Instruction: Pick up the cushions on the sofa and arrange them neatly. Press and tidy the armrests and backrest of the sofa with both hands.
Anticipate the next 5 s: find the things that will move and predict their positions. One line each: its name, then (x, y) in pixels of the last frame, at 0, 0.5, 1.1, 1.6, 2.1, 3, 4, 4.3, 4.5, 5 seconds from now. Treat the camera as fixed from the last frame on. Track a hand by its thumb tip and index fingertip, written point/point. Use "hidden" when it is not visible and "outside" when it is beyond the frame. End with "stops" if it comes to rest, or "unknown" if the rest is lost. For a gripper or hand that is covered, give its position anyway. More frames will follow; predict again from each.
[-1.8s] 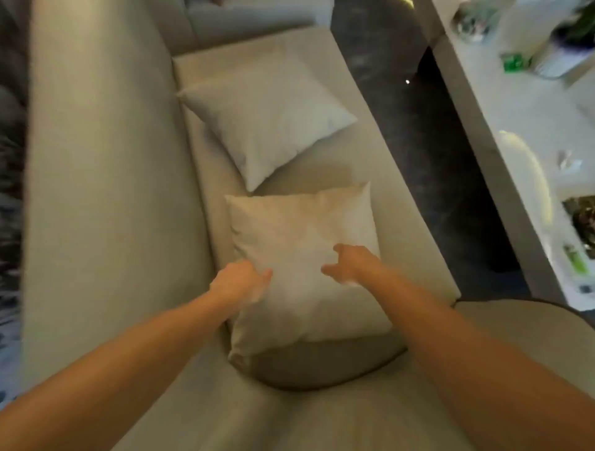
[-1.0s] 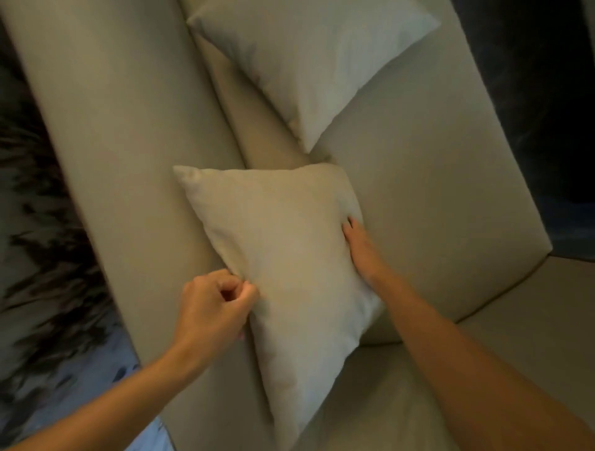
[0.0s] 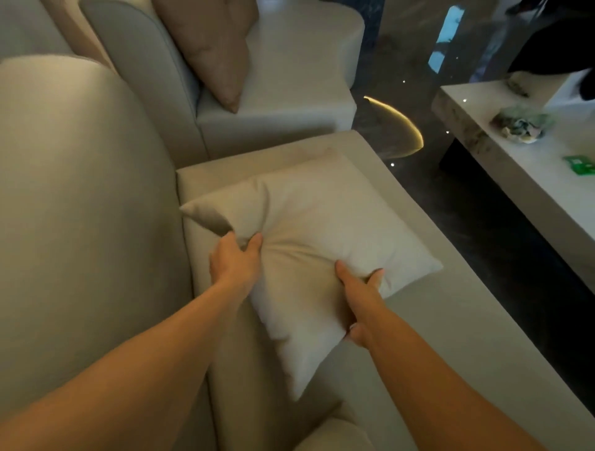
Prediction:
cream square cushion: (337, 435) (337, 435) outside outside stops
cream square cushion: (311, 246) (160, 219) (167, 188) stops
cream curved sofa: (260, 372) (260, 372) (260, 372) outside outside outside outside outside outside hidden
left hand: (259, 231)/(247, 237) (106, 151)/(87, 133) outside unknown
right hand: (337, 258)/(380, 270) (189, 246)/(179, 291) unknown

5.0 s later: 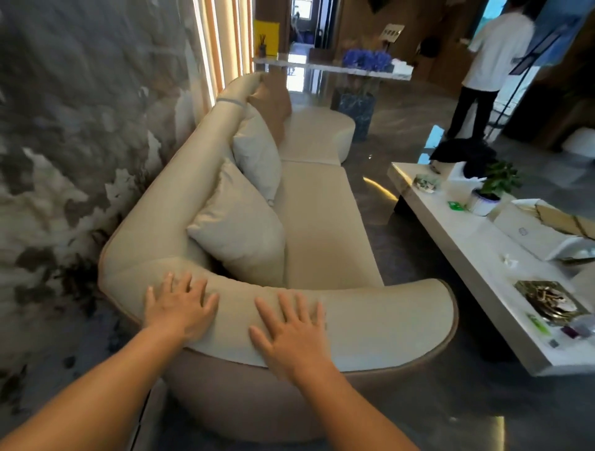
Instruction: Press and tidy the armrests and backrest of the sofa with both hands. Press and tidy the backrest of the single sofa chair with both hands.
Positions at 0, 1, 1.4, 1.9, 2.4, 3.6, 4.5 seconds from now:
cream curved sofa: (288, 260) (360, 341) stops
left hand: (214, 289)/(206, 277) outside unknown

